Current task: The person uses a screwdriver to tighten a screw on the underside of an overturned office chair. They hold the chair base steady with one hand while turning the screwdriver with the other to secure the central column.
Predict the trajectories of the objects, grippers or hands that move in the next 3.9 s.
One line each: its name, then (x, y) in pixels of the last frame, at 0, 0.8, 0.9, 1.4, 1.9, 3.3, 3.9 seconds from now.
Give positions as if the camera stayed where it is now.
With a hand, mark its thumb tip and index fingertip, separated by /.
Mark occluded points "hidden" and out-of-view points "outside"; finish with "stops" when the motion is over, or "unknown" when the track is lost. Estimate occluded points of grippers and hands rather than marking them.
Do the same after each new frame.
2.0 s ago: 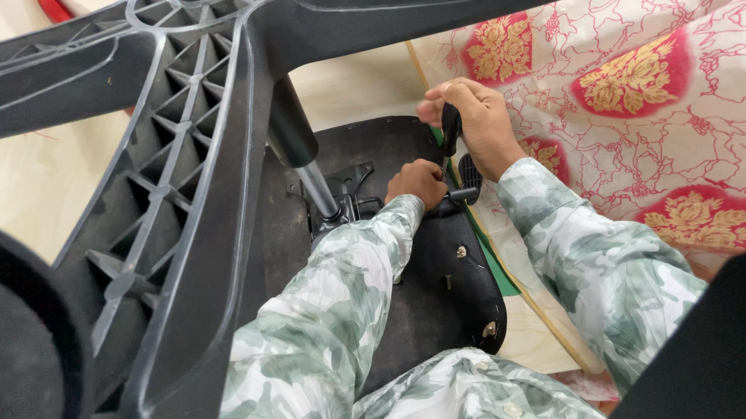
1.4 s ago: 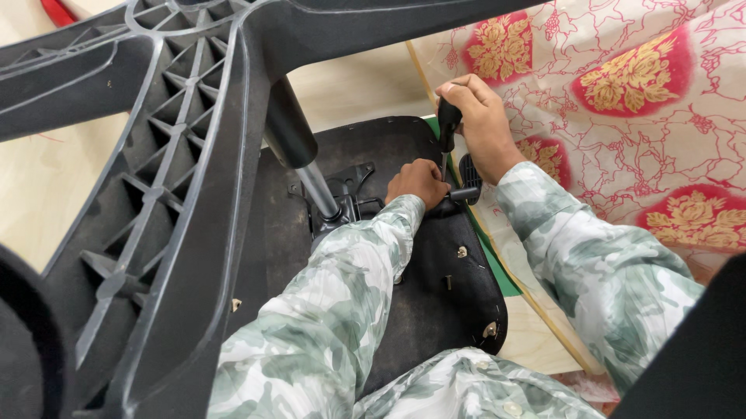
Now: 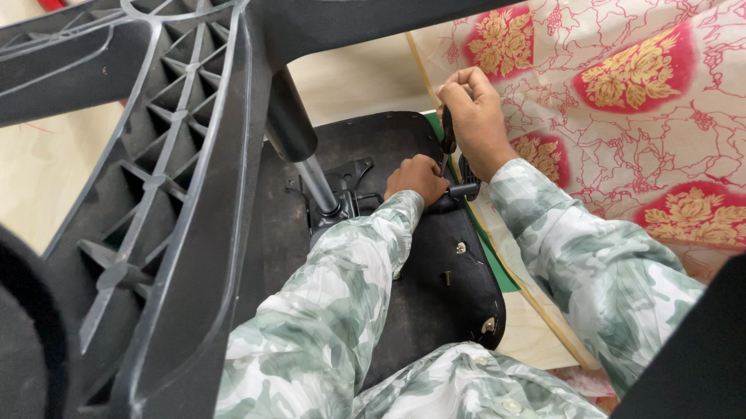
right hand: (444, 84)/(447, 89) (444, 79)/(434, 90) (438, 78)/(441, 89) (440, 82)/(441, 93) (449, 69)/(430, 94) (460, 71)/(436, 86) (442, 80)/(435, 74)

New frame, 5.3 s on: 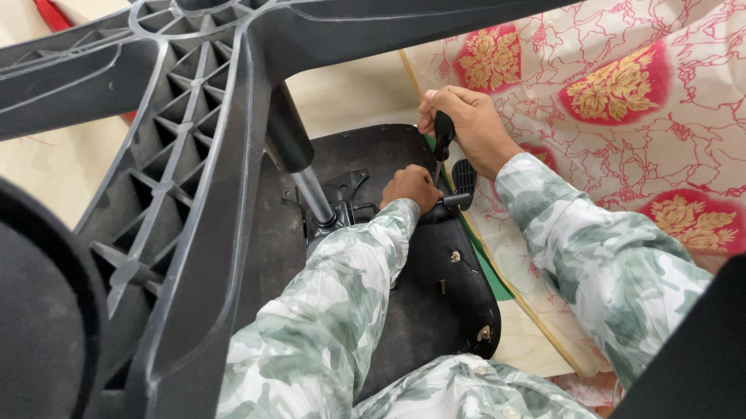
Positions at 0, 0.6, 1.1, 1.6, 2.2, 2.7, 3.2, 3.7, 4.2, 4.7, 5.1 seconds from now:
right hand: (434, 93)/(426, 110) (441, 97)/(446, 107) (441, 100)/(420, 108) (453, 87)/(432, 105) (425, 103)/(413, 102) (442, 80)/(423, 109) (434, 98)/(449, 107) (424, 98)/(420, 124) (454, 88)/(433, 102) (433, 99)/(433, 106) (452, 81)/(433, 93)

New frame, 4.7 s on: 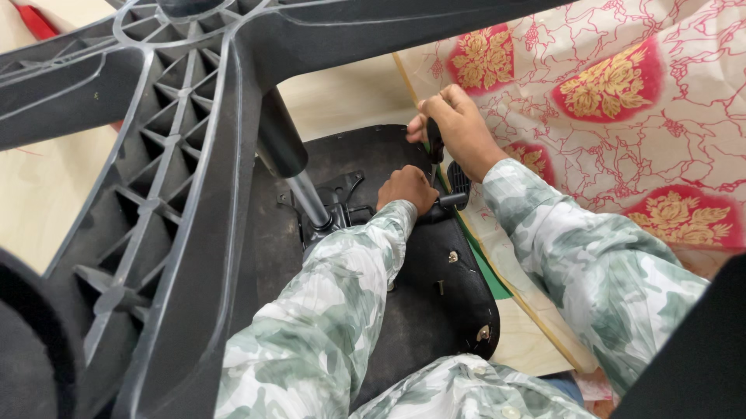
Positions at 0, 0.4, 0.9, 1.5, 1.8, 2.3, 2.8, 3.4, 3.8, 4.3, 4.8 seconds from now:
right hand: (426, 100)/(426, 107) (444, 81)/(425, 93) (425, 107)/(434, 114) (429, 80)/(419, 112) (436, 90)/(423, 106) (428, 86)/(421, 109) (442, 92)/(423, 107) (412, 105)/(413, 114) (421, 93)/(422, 116) (430, 99)/(424, 108) (429, 98)/(415, 111)

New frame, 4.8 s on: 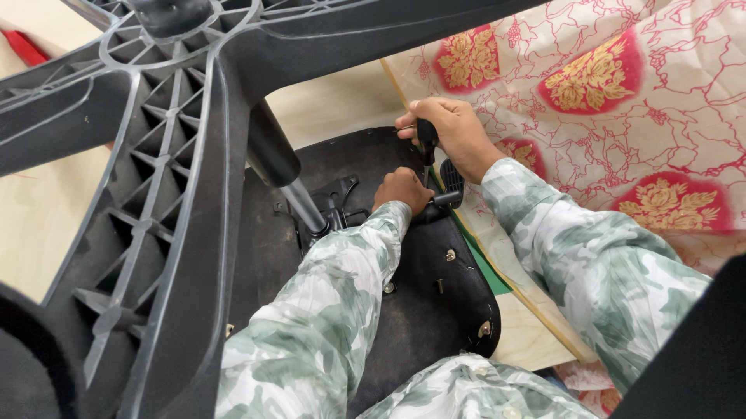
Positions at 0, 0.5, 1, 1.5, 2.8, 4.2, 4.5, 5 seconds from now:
right hand: (419, 103)/(406, 116) (430, 96)/(411, 114) (401, 110)/(414, 116) (403, 101)/(403, 124) (409, 94)/(407, 126) (430, 91)/(410, 109) (408, 106)/(415, 121) (403, 102)/(393, 127)

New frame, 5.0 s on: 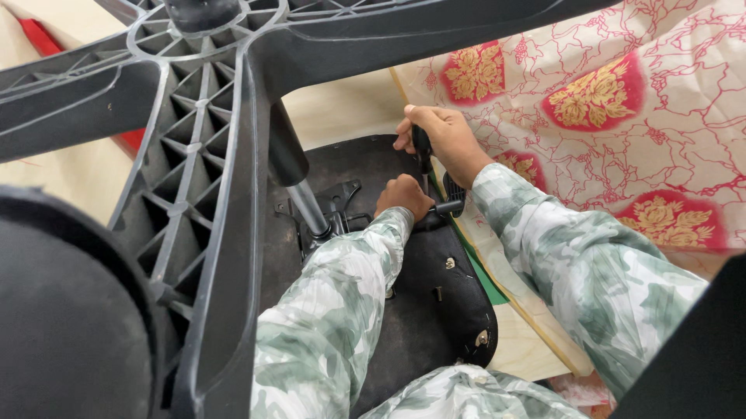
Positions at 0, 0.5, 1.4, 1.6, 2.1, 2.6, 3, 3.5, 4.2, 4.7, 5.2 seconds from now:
right hand: (412, 108)/(401, 132) (430, 102)/(417, 118) (431, 96)/(419, 124) (435, 100)/(420, 119) (424, 110)/(416, 117) (440, 96)/(421, 115) (419, 112)/(426, 122) (424, 97)/(417, 124) (431, 104)/(429, 113) (438, 87)/(428, 120) (426, 109)/(423, 123)

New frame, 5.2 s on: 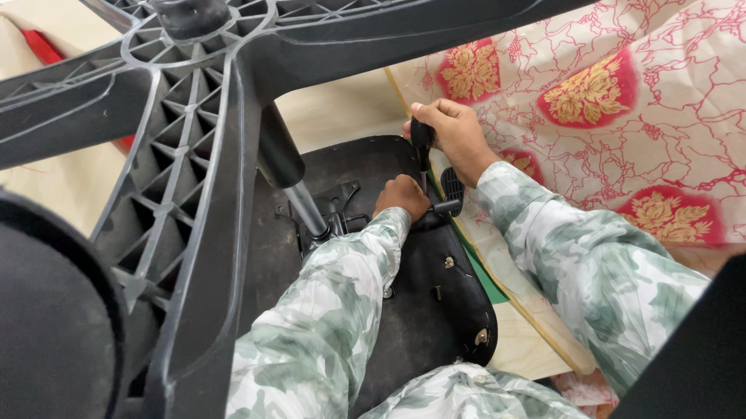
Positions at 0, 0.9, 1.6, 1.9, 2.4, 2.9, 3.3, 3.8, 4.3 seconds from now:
left hand: (419, 197)/(419, 194) (418, 196)/(420, 194) (419, 195)/(419, 194) (419, 197)/(421, 195) (416, 194)/(418, 191) (424, 200)/(426, 191) (425, 200)/(429, 196) (436, 203)/(437, 194) (440, 202)/(436, 198)
right hand: (420, 107)/(417, 121) (415, 94)/(411, 125) (420, 116)/(423, 125) (429, 107)/(411, 118) (431, 96)/(415, 116) (413, 108)/(425, 113) (419, 108)/(405, 118) (432, 100)/(420, 120) (421, 116)/(429, 124)

